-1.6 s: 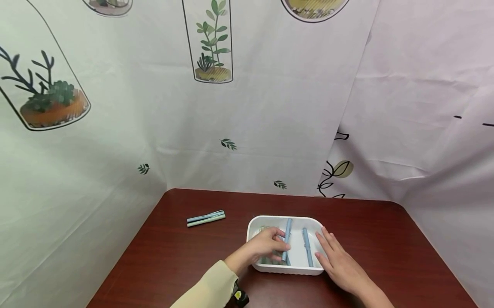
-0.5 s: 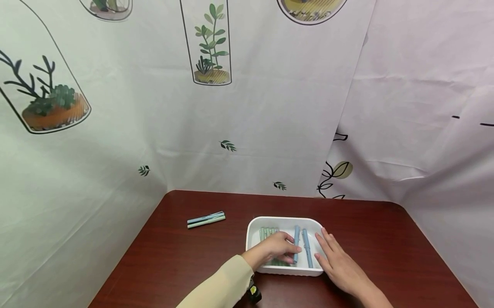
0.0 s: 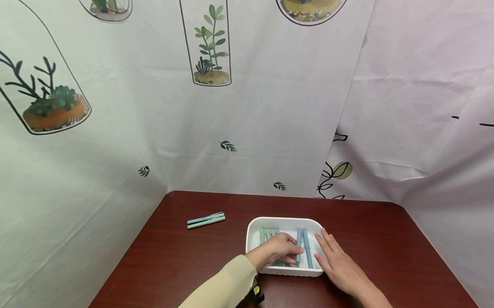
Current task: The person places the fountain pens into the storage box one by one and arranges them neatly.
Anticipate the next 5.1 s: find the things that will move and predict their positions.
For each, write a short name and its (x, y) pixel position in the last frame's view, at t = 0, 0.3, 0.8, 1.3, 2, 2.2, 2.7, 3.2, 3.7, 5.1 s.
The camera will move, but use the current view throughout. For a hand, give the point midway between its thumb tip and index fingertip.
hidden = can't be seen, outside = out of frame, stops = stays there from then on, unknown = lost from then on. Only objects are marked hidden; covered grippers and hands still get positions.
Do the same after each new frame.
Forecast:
left hand: (300, 253) (301, 253) (303, 255) (302, 258) (276, 235) (269, 230) (245, 221) (220, 221) (204, 221) (202, 226)

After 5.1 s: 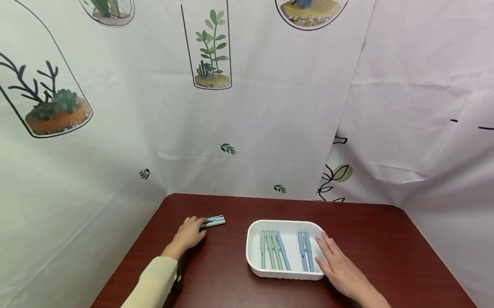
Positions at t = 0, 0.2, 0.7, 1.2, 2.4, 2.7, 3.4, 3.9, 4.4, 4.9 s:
green fountain pen: (210, 224) (211, 224) (211, 225) (217, 225) (243, 227) (250, 228) (273, 233) (282, 239) (288, 241) (291, 245)
left hand: (202, 228) (203, 228) (203, 230) (210, 228) (240, 230) (247, 231) (270, 239) (280, 243) (286, 249) (290, 252)

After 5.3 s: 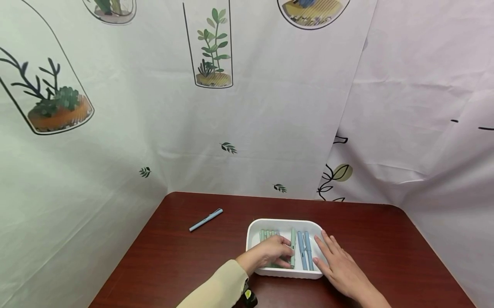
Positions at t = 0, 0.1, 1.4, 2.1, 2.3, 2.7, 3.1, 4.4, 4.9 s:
left hand: (293, 255) (294, 255) (296, 261) (286, 250) (282, 246) (273, 238) (258, 229) (207, 221) (200, 223)

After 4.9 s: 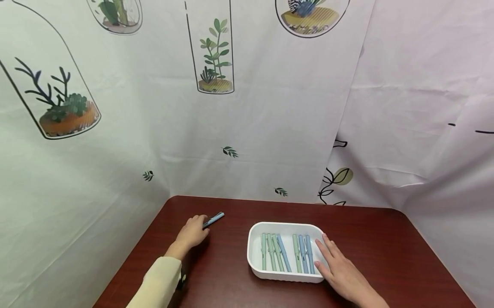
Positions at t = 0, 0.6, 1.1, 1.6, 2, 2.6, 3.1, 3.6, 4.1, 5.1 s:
blue fountain pen: (208, 222) (209, 222) (210, 222) (210, 223) (207, 220) (205, 219) (209, 217) (222, 217) (235, 223) (255, 231)
left hand: (202, 226) (203, 224) (203, 226) (202, 226) (199, 226) (199, 223) (204, 220) (217, 221) (232, 227) (253, 236)

